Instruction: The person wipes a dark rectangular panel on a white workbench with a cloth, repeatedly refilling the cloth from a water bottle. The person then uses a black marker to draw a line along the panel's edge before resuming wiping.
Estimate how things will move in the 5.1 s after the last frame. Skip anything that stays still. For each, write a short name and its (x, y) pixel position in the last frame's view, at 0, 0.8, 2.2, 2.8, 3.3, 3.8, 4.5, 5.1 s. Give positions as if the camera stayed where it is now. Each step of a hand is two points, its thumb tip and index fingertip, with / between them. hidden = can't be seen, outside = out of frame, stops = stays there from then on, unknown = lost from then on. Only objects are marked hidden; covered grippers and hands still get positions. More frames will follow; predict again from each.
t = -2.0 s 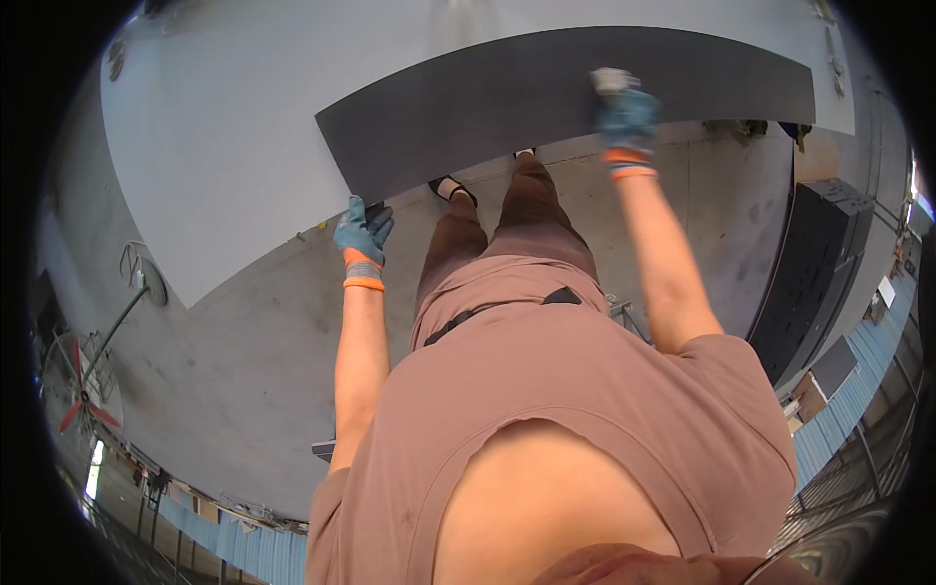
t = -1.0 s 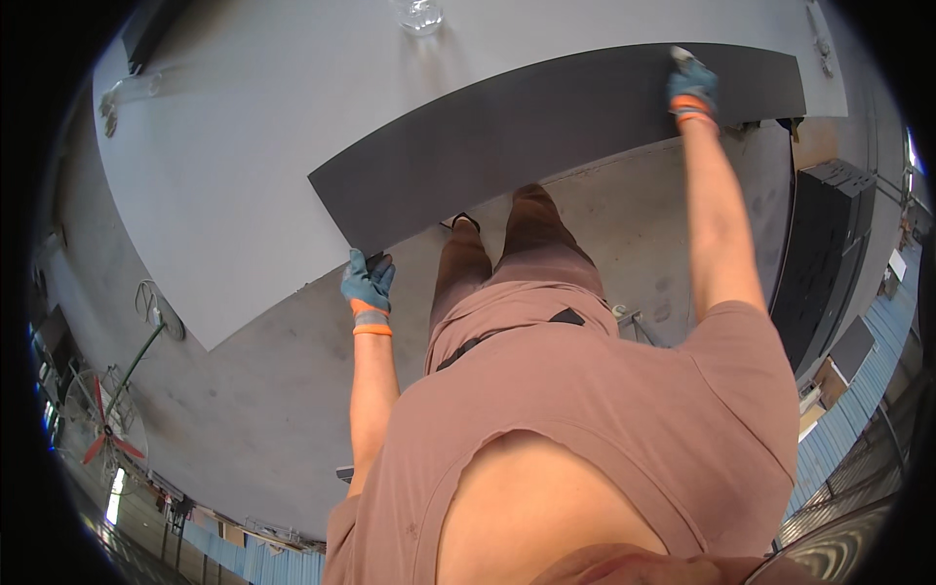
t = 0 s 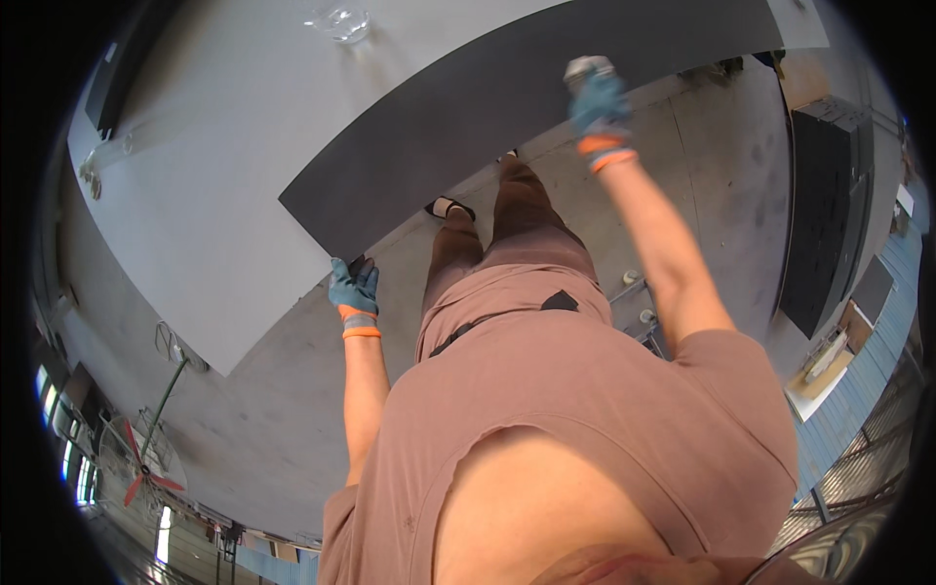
white wiping cloth: (586, 70) (477, 157) (552, 35) (585, 27) outside (706, 40) (694, 44) (596, 8)
left hand: (333, 256)/(346, 253) (329, 252)/(342, 251) (383, 128)/(361, 119) (385, 127)/(362, 118) (384, 129)/(362, 120) (384, 124)/(362, 115) (376, 132)/(356, 123) (483, 26)/(453, 18)
right hand: (585, 87)/(588, 71) (481, 185)/(474, 168) (565, 47)/(554, 28) (587, 39)/(578, 27) (676, 6)/(673, 1) (708, 45)/(696, 40) (687, 41)/(678, 43) (603, 17)/(598, 9)

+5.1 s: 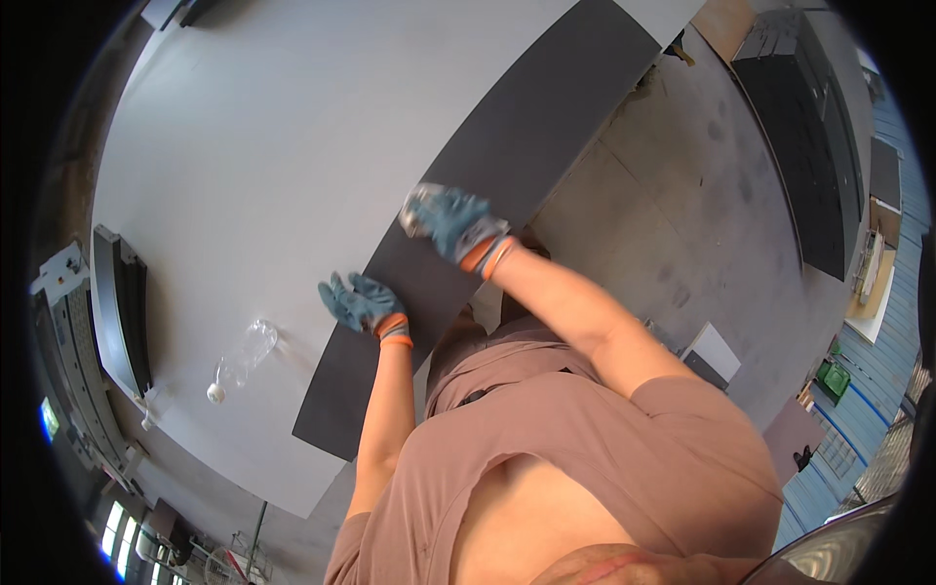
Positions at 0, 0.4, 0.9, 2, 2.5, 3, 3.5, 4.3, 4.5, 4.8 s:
white wiping cloth: (417, 209) (605, 5) (528, 63) (501, 168) (652, 38) (555, 151) (563, 139) (501, 153) (452, 212) (479, 167)
left hand: (344, 284)/(324, 281) (338, 301)/(321, 300) (336, 307)/(322, 303) (338, 293)/(322, 290) (340, 290)/(324, 287) (340, 291)/(327, 287) (343, 287)/(331, 284) (347, 280)/(334, 278) (342, 279)/(331, 278) (394, 178)/(369, 180)
right hand: (426, 217)/(420, 205) (604, 12)/(603, 2) (545, 61)/(530, 48) (519, 167)/(508, 159) (651, 44)/(653, 46) (573, 158)/(560, 142) (580, 142)/(570, 134) (516, 159)/(503, 159) (461, 223)/(446, 217) (495, 174)/(479, 162)

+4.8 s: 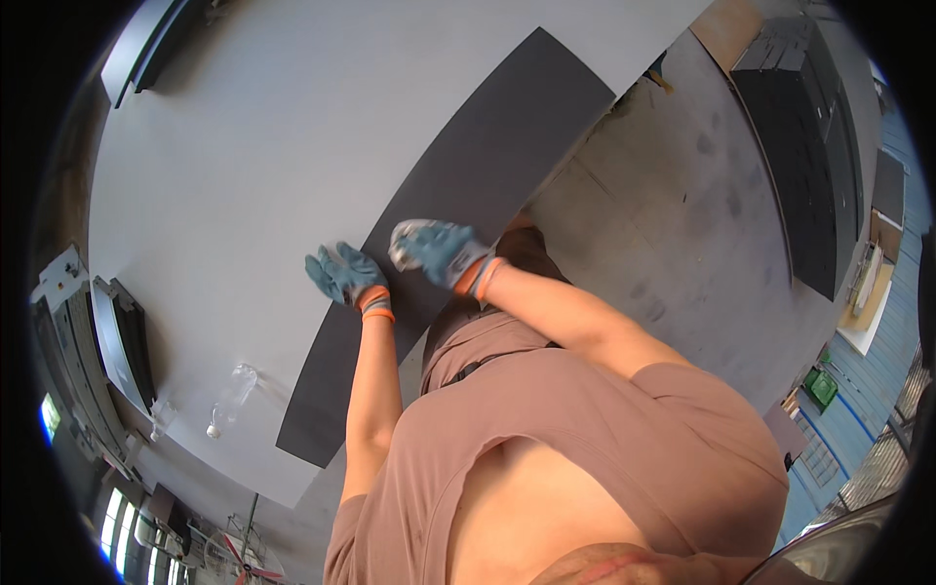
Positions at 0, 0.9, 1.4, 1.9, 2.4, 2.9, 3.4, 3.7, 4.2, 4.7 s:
white wiping cloth: (407, 243) (535, 59) (516, 58) (548, 43) (594, 94) (605, 84) (518, 18) (576, 56) (693, 151) (699, 96)
left hand: (335, 252)/(315, 253) (344, 250)/(325, 247) (342, 246)/(325, 245) (342, 246)/(322, 246) (343, 246)/(323, 246) (342, 247)/(323, 247) (338, 252)/(319, 255) (337, 254)/(319, 257) (340, 245)/(317, 249) (680, 194)/(665, 173)
right hand: (421, 249)/(407, 237) (545, 73)/(532, 60) (513, 74)/(505, 65) (556, 55)/(549, 40) (582, 108)/(575, 101) (601, 91)/(600, 78) (533, 33)/(521, 26) (592, 68)/(568, 49) (680, 133)/(679, 130) (704, 78)/(689, 71)

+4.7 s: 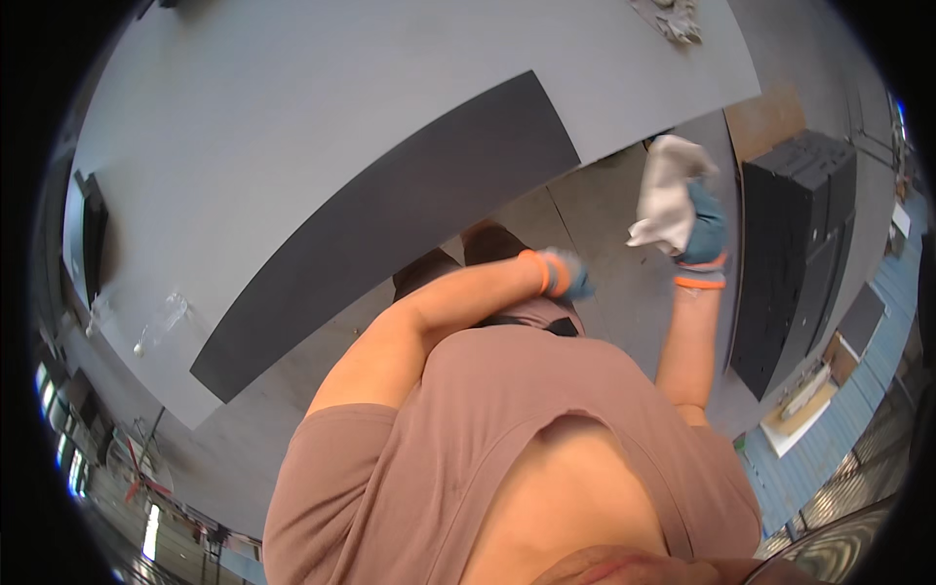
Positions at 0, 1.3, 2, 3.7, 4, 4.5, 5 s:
white wiping cloth: (667, 193) (244, 239) (188, 341) (213, 410) (208, 425) (207, 397) (196, 380)
left hand: (602, 278)/(599, 250) (302, 287)/(268, 302) (260, 354)/(243, 366) (269, 358)/(267, 352) (250, 365)/(258, 356) stops
right hand: (681, 178)/(670, 163) (261, 225)/(259, 214) (194, 324)/(194, 316) (234, 391)/(230, 391) (226, 404)/(219, 401) (221, 377)/(220, 372) (209, 361)/(205, 358)

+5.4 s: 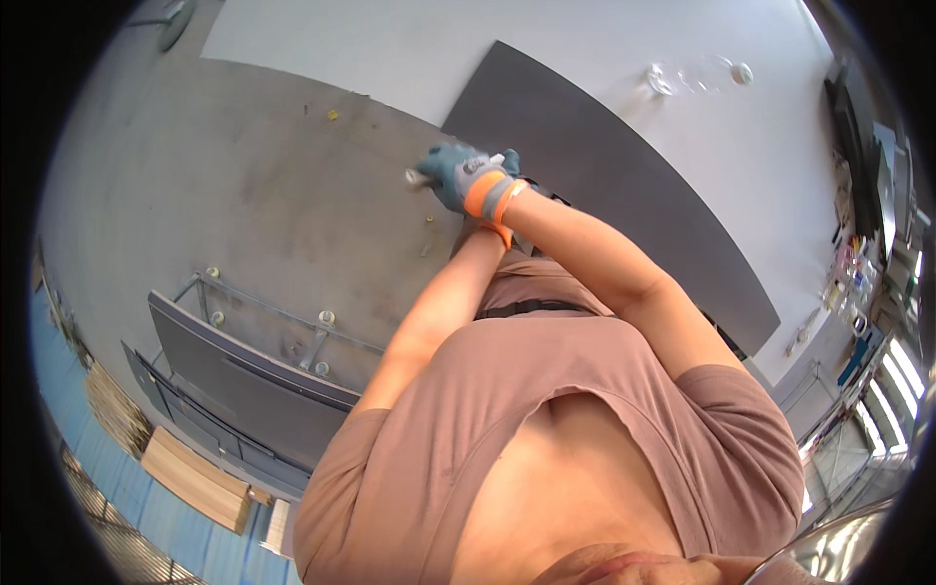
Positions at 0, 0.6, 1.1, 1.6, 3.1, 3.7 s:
white wiping cloth: (418, 178) (615, 161) (760, 321) (702, 256) (790, 325) (790, 325)
left hand: (508, 167)/(505, 168) (477, 138)/(481, 141) (453, 123)/(458, 125) (663, 204)/(665, 175) (768, 224)/(773, 209) (767, 230)/(770, 210)
right hand: (434, 181)/(423, 175) (594, 150)/(602, 138) (755, 325)/(764, 313) (662, 237)/(663, 221) (822, 241)/(826, 242) (816, 221)/(812, 221)

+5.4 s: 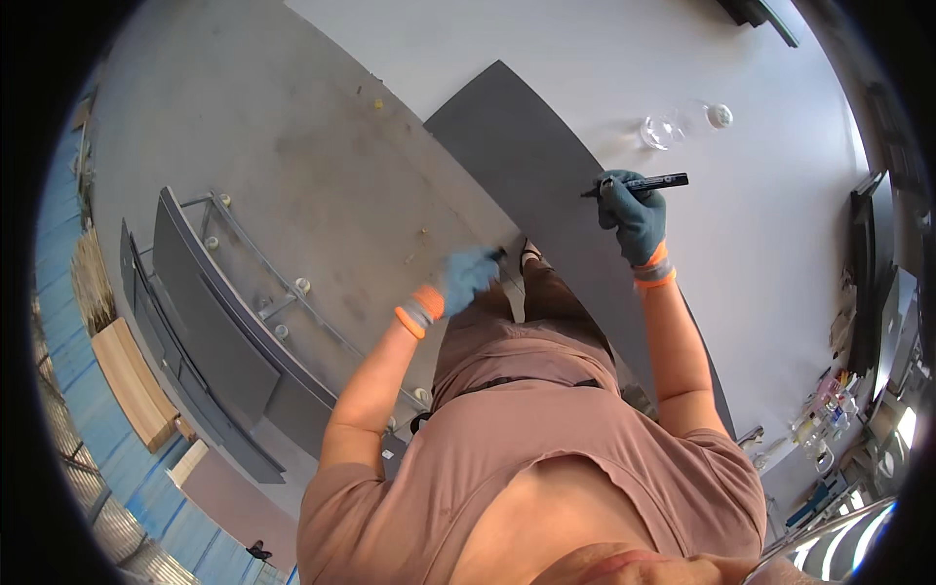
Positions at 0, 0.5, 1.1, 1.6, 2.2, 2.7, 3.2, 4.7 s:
black marker: (638, 186) (489, 136) (465, 148) (465, 149) (465, 151) (466, 151) (463, 157) (461, 156)
left hand: (488, 256)/(496, 250) (391, 63)/(381, 59) (400, 59)/(390, 56) stops
right hand: (603, 182)/(595, 184) (462, 143)/(462, 128) (449, 153)/(444, 136) stops

